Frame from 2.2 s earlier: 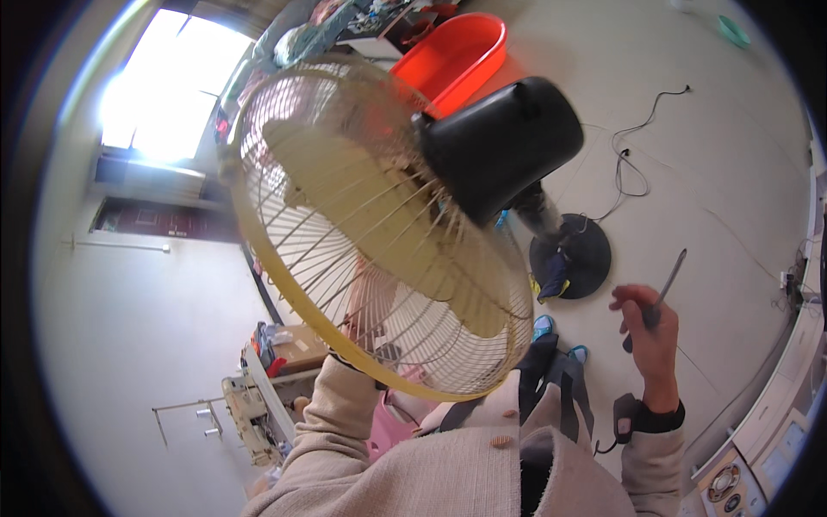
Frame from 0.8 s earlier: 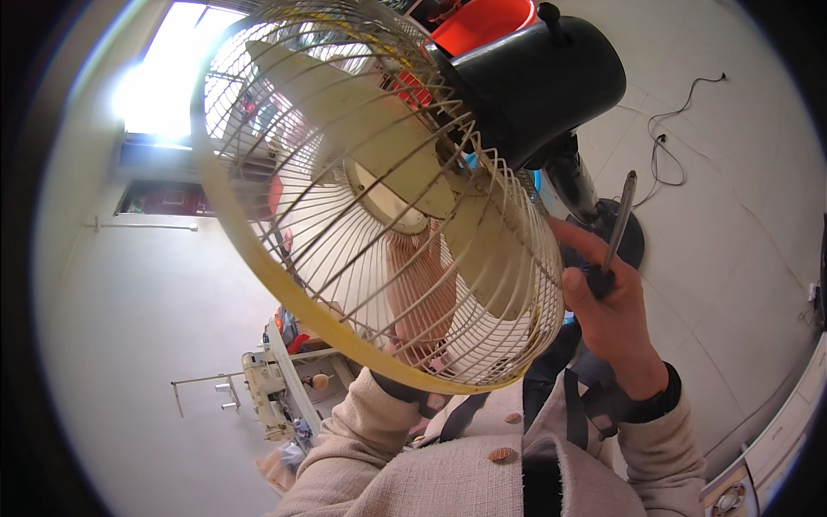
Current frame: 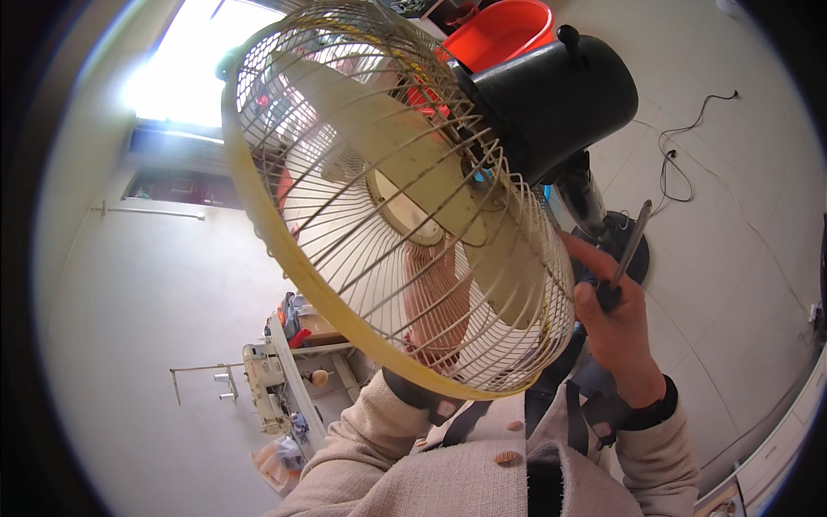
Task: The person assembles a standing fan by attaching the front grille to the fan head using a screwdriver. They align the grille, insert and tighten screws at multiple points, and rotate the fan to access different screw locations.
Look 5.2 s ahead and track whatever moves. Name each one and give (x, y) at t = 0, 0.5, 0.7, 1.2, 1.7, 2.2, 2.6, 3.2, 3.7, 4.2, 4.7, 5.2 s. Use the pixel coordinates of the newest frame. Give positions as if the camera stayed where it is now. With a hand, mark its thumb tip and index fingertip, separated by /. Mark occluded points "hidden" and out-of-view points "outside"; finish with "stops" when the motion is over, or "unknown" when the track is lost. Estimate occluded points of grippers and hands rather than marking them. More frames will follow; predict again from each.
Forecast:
standing fan with yellow grille: (476, 168) (485, 166) (483, 167) (478, 170) (474, 161) (473, 165) (466, 183) (475, 184) (478, 181) (478, 184) stops
black-handled screwdriver: (615, 280) (617, 281) (618, 281) (601, 288) (589, 296) (572, 302) (601, 271) (666, 71) outside (359, 39) (343, 46) (337, 48)
left hand: (446, 278)/(468, 265) (440, 280)/(463, 266) (436, 280)/(460, 265) (442, 267)/(467, 255) (443, 259)/(469, 247) (438, 251)/(466, 238) (415, 261)/(441, 244) (275, 409)/(286, 337) (339, 387)/(295, 362) (315, 352)/(302, 354) (365, 51)/(215, 152) (404, 41)/(316, 27)

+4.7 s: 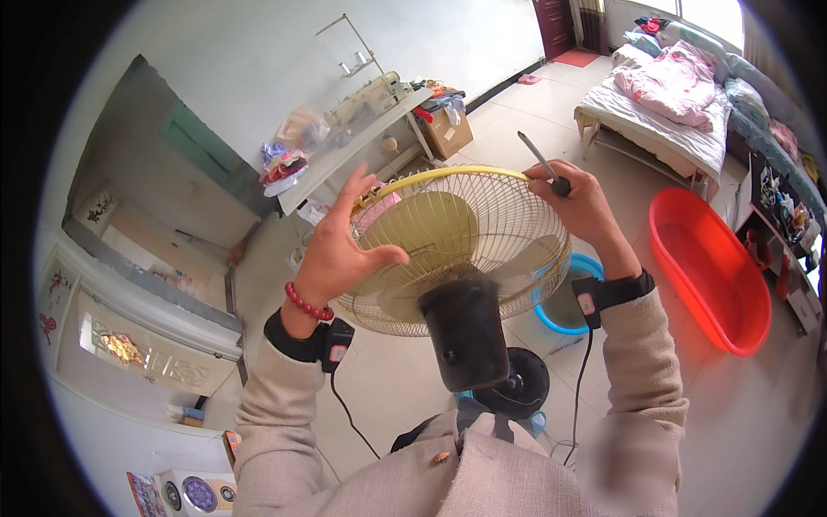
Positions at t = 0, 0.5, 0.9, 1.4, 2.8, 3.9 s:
black-handled screwdriver: (553, 176) (545, 173) (538, 172) (542, 170) (605, 214) (573, 264)
left hand: (408, 257)/(370, 174) (452, 265)/(460, 201) (457, 248)/(477, 204) (460, 240)/(477, 205) (353, 198)/(360, 174) (342, 194)/(361, 180)
right hand: (530, 185)/(528, 176) (526, 183)/(521, 171) (524, 181)/(521, 168) (525, 183)/(523, 170) (584, 207)/(581, 197) (561, 254)/(552, 251)

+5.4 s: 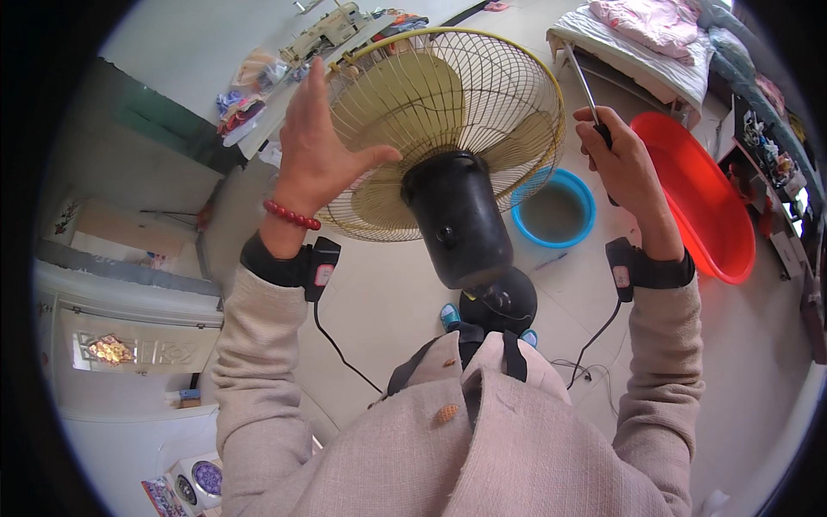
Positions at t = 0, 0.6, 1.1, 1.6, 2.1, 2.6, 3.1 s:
standing fan with yellow grille: (443, 165) (446, 167) (441, 166) (435, 169) (430, 170) (424, 172) (423, 178)
black-handled screwdriver: (598, 125) (594, 111) (593, 134) (592, 122) (594, 113) (533, 102) (554, 143)
left hand: (393, 152)/(319, 58) (270, 173)/(269, 158) (284, 196)/(282, 181) (291, 175)/(282, 154) (323, 189)/(292, 147) (329, 189)/(296, 149) (331, 186)/(300, 150)
right hand: (581, 125)/(577, 120) (571, 107)/(571, 87) (579, 121)/(576, 107) (578, 108)/(573, 98) (581, 101)/(574, 82) (520, 120)/(510, 81) (536, 157)/(528, 133)

